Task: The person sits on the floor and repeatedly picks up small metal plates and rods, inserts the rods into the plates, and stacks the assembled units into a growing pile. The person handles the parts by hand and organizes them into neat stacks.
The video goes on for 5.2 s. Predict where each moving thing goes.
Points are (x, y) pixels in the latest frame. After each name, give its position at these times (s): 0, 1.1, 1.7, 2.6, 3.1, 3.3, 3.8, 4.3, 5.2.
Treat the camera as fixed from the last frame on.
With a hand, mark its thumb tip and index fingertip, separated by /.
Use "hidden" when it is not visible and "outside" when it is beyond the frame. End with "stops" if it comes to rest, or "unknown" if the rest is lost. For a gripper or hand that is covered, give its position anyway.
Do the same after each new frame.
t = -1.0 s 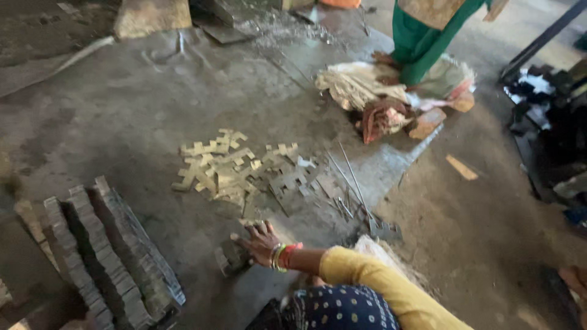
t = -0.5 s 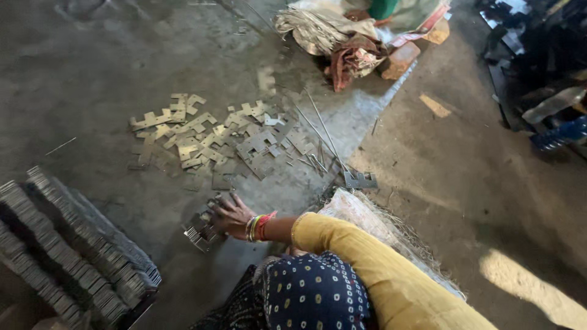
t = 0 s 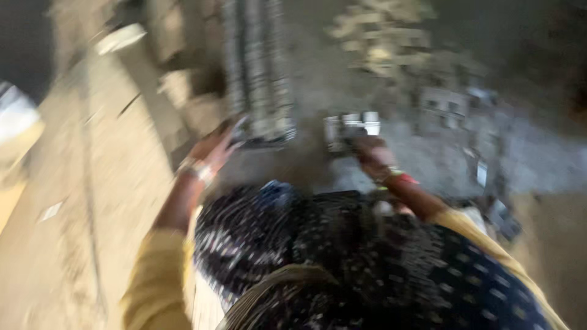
small bunch of E-shaped metal plates: (352, 131) (336, 131) (336, 131) (328, 123) (339, 120) (331, 118) (349, 125) (335, 131) (244, 116)
single E-shaped metal plate: hidden hidden hidden (308, 102) (318, 50) stops
left hand: (233, 148)/(233, 122) (236, 116)/(234, 120) (224, 116)/(225, 109) (219, 118)/(224, 109) (227, 116)/(217, 107) (224, 115)/(218, 106) (226, 116)/(219, 104) (226, 115)/(218, 102) (233, 122)/(228, 106)
right hand: (356, 154)/(355, 145) (259, 160)/(251, 122) (299, 141)/(297, 111) (311, 133)/(311, 119) (299, 125)/(304, 102) (336, 134)/(341, 99) (344, 136)/(355, 102) (341, 140)/(349, 122) (264, 128)/(270, 110)

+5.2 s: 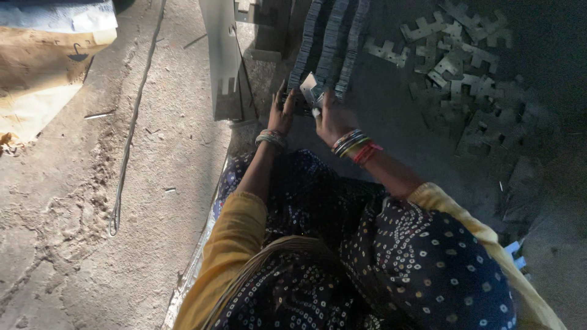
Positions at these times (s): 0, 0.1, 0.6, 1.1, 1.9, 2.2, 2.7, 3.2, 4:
small bunch of E-shaped metal plates: (313, 93) (326, 99) (354, 106) (327, 88) (349, 76) (351, 92) (345, 92) (357, 104) (428, 149)
left hand: (292, 99)/(291, 82) (293, 97)/(289, 82) (295, 91)/(288, 79) (293, 93)/(291, 80) (304, 97)/(298, 88) (301, 100)/(296, 92) (298, 104)/(296, 98) (294, 100)/(293, 93) (279, 99)/(271, 89)
right hand: (325, 111)/(335, 95) (333, 107)/(340, 98) (346, 117)/(362, 114) (328, 110)/(345, 85) (335, 110)/(348, 95) (332, 114)/(346, 106) (330, 115)/(342, 103) (348, 120)/(355, 118) (422, 163)/(434, 144)

